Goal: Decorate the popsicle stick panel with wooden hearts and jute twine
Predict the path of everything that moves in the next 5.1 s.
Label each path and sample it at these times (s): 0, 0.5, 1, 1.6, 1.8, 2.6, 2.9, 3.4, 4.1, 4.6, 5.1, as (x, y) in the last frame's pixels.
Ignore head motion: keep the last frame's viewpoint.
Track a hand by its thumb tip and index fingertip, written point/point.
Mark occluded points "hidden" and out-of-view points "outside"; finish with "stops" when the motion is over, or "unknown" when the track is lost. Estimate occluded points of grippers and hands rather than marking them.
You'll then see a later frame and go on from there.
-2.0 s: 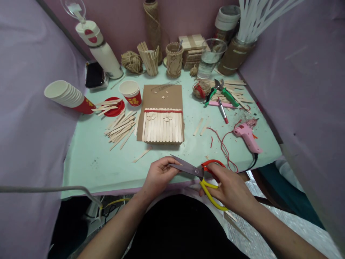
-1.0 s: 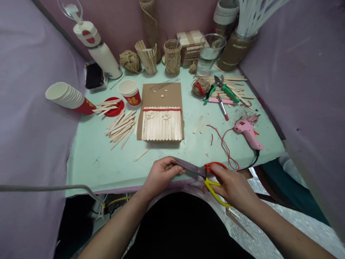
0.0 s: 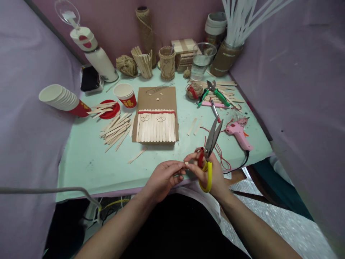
scissors with red and yellow handles: (206, 154) (205, 158) (207, 157) (208, 159) (207, 161) (213, 157) (202, 135) (192, 132) stops
small wooden heart piece: (187, 163) (184, 165) (184, 165) (185, 167) (185, 168) (184, 167) (181, 165) (178, 158) (177, 154) (172, 153) (171, 154)
pink hot glue gun: (238, 133) (238, 133) (238, 133) (238, 133) (238, 133) (238, 133) (238, 133) (238, 133) (268, 126) (232, 168) (224, 172)
left hand: (186, 162)/(187, 167) (187, 162)/(185, 166) (186, 163)/(186, 170) (186, 166)/(188, 171) (186, 166)/(188, 171) (186, 166)/(187, 169) (185, 164)/(183, 166) (180, 159)/(178, 160) (179, 154)/(177, 156) (173, 153)/(173, 154) (173, 154)/(173, 156)
right hand: (186, 163)/(194, 158) (185, 163)/(196, 157) (185, 164)/(196, 160) (185, 167)/(197, 163) (185, 169)/(193, 162) (191, 164)/(200, 155) (200, 151)/(204, 143) (208, 139)/(209, 133) (264, 134)/(259, 135) (227, 188)/(209, 171) unknown

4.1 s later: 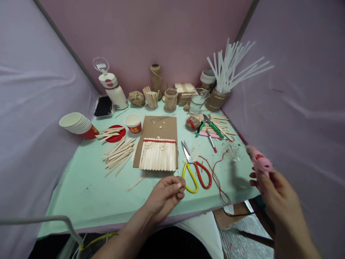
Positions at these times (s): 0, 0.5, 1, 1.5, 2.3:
pink hot glue gun: (260, 162) (231, 204) (223, 209) (216, 214) (215, 213)
right hand: (258, 169)/(254, 169) (227, 228)/(209, 207) unknown

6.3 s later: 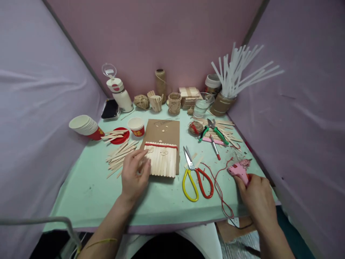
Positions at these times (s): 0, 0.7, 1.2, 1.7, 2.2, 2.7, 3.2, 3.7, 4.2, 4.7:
pink hot glue gun: (240, 172) (237, 179) (234, 186) stops
left hand: (147, 160)/(148, 150) (164, 183)/(166, 177) (166, 182)/(168, 175) (166, 182)/(168, 175) (166, 183)/(169, 176) (166, 182)/(169, 176) (165, 182)/(167, 176) (160, 190)/(165, 193) (146, 202)/(149, 213) (138, 190)/(144, 188)
right hand: (236, 176)/(248, 175) (162, 152)/(159, 144) (161, 155)/(159, 147) (160, 155)/(159, 146) (161, 155)/(159, 146) (161, 155)/(160, 146) (164, 147)/(165, 139) (200, 181)/(203, 176) (196, 182)/(198, 173) (201, 176)/(204, 168)

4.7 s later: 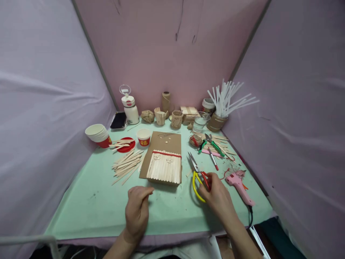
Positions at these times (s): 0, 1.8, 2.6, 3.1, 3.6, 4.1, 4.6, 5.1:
small ball of jute twine: (190, 127) hidden (199, 156) (191, 200) (197, 191) (205, 174) (202, 170) (202, 170)
left hand: (146, 194)/(153, 190) (139, 151)/(140, 159) (143, 158)/(145, 154) (171, 187)/(178, 197) (168, 198)/(164, 215) (165, 215)/(160, 231) (163, 192)/(167, 199) (162, 184)/(168, 181)

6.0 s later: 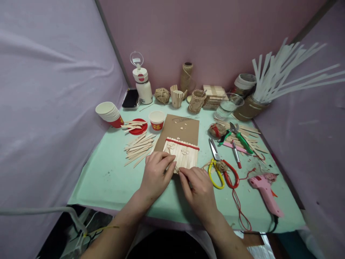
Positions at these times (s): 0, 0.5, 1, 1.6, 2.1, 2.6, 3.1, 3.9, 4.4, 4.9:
left hand: (174, 162)/(176, 158) (172, 164)/(176, 161) (186, 179)/(179, 175) (197, 188)/(193, 190) (197, 194)/(194, 195) (195, 195)/(194, 199) (172, 159)/(171, 154) (172, 155)/(175, 153) (175, 164)/(175, 154) (178, 168)/(172, 153)
right hand: (181, 174)/(178, 172) (184, 176)/(180, 173) (192, 183)/(192, 174) (197, 186)/(197, 182) (197, 190)/(195, 194) (195, 190)/(193, 189) (188, 181)/(183, 178) (185, 167)/(182, 169) stops

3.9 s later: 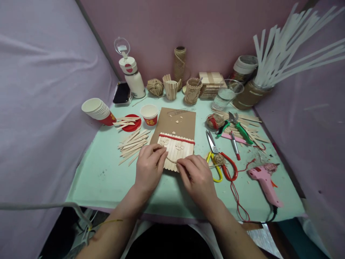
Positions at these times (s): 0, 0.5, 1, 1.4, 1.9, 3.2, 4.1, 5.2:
left hand: (165, 151)/(168, 150) (169, 161)/(168, 150) (172, 164)/(166, 150) (175, 166)/(166, 148) (170, 162)/(166, 148) (175, 163)/(166, 148) (172, 169)/(167, 149) (177, 174)/(179, 185)
right hand: (179, 164)/(176, 165) (179, 164)/(176, 165) (179, 165)/(176, 163) (180, 165)/(176, 164) (178, 163)/(175, 163) (178, 152)/(176, 155) (172, 160)/(168, 158) (180, 181)/(175, 173)

